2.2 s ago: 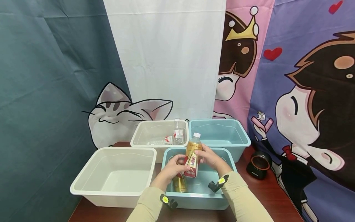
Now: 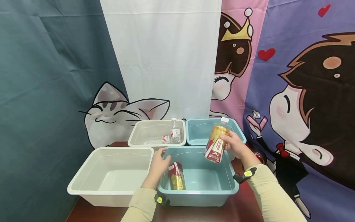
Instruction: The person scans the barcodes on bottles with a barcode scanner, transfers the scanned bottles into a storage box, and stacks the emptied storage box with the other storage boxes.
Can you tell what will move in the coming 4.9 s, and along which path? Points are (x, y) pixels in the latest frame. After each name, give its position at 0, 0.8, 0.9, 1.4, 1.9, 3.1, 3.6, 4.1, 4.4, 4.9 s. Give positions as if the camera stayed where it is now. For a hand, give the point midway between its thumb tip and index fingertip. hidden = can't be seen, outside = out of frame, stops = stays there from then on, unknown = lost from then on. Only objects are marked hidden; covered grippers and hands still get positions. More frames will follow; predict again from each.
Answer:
gold and red labeled plastic bottle: (217, 142) (242, 145) (245, 146) (255, 148) (261, 151) (266, 162) (267, 162) (263, 149) (258, 142) (249, 134)
left hand: (167, 153) (162, 159) stops
right hand: (220, 135) (245, 138) (248, 138) (260, 139) (266, 143) (274, 159) (276, 159) (272, 146) (265, 138) (257, 130)

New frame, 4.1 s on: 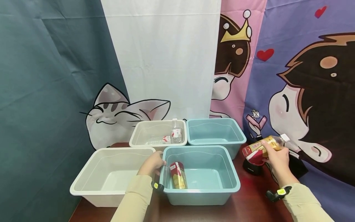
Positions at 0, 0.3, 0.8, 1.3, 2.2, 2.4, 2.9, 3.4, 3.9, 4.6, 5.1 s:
gold and red labeled plastic bottle: (263, 148) (258, 141) (249, 133) (237, 132) (226, 133) (224, 134) (210, 141) stops
right hand: (272, 145) (265, 137) (257, 129) (244, 129) (233, 130) (232, 131) (224, 135) (203, 145) (190, 157) (179, 167) (180, 171)

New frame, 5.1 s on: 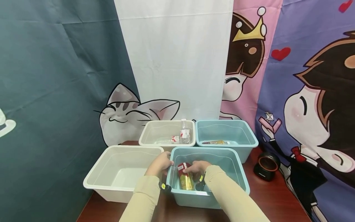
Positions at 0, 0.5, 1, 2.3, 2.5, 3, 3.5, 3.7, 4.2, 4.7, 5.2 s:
gold and red labeled plastic bottle: (186, 179) (188, 178) (193, 174) (199, 163) (200, 162) (202, 156) (204, 154) (203, 154) (201, 154) (201, 157) (203, 150)
left hand: (171, 159) (171, 160) (171, 160) (175, 153) (179, 150) (193, 151) (199, 155) (198, 156) (196, 156) (197, 159) (192, 152)
right hand: (187, 171) (187, 173) (191, 168) (200, 152) (201, 151) (205, 146) (207, 144) (206, 145) (209, 142) (209, 143) (215, 140)

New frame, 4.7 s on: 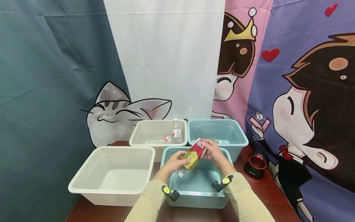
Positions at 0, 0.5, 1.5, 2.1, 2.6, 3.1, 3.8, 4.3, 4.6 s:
gold and red labeled plastic bottle: (193, 157) (195, 150) (192, 146) (188, 147) (189, 153) (189, 159) (190, 155) (189, 158) (186, 154)
left hand: (189, 159) (184, 152) (182, 151) (178, 148) (178, 148) (181, 149) (183, 149) (183, 150) (181, 147)
right hand: (201, 142) (206, 140) (205, 142) (202, 143) (200, 144) (190, 156) stops

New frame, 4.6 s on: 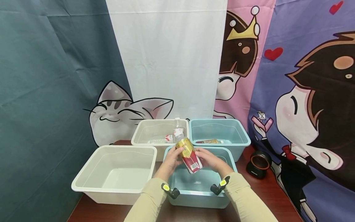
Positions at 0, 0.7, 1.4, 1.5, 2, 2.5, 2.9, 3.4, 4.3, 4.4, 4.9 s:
gold and red labeled plastic bottle: (188, 154) (187, 152) (189, 153) (189, 154) (191, 156) (192, 162) (193, 163) (194, 163) (203, 156) (205, 155) (219, 149)
left hand: (183, 147) (182, 145) (183, 148) (183, 148) (185, 149) (189, 154) (190, 156) (190, 155) (178, 149) (176, 148) (165, 152)
right hand: (193, 153) (192, 154) (192, 154) (192, 154) (191, 153) (192, 151) (192, 152) (192, 153) (205, 145) (207, 145) (222, 140)

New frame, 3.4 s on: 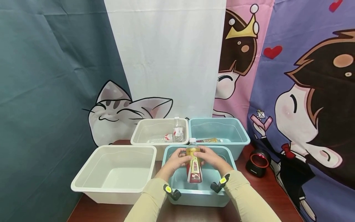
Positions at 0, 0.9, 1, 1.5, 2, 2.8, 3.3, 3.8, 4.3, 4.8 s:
gold and red labeled plastic bottle: (194, 162) (203, 155) (204, 154) (219, 149) (236, 146) (261, 154) (265, 161) (267, 164) (269, 164) (267, 158)
left hand: (189, 154) (178, 148) (175, 147) (165, 151) (165, 156) stops
right hand: (192, 152) (205, 144) (206, 144) (222, 139) (242, 137) (268, 147) (273, 155) (275, 160) (276, 161) (275, 152)

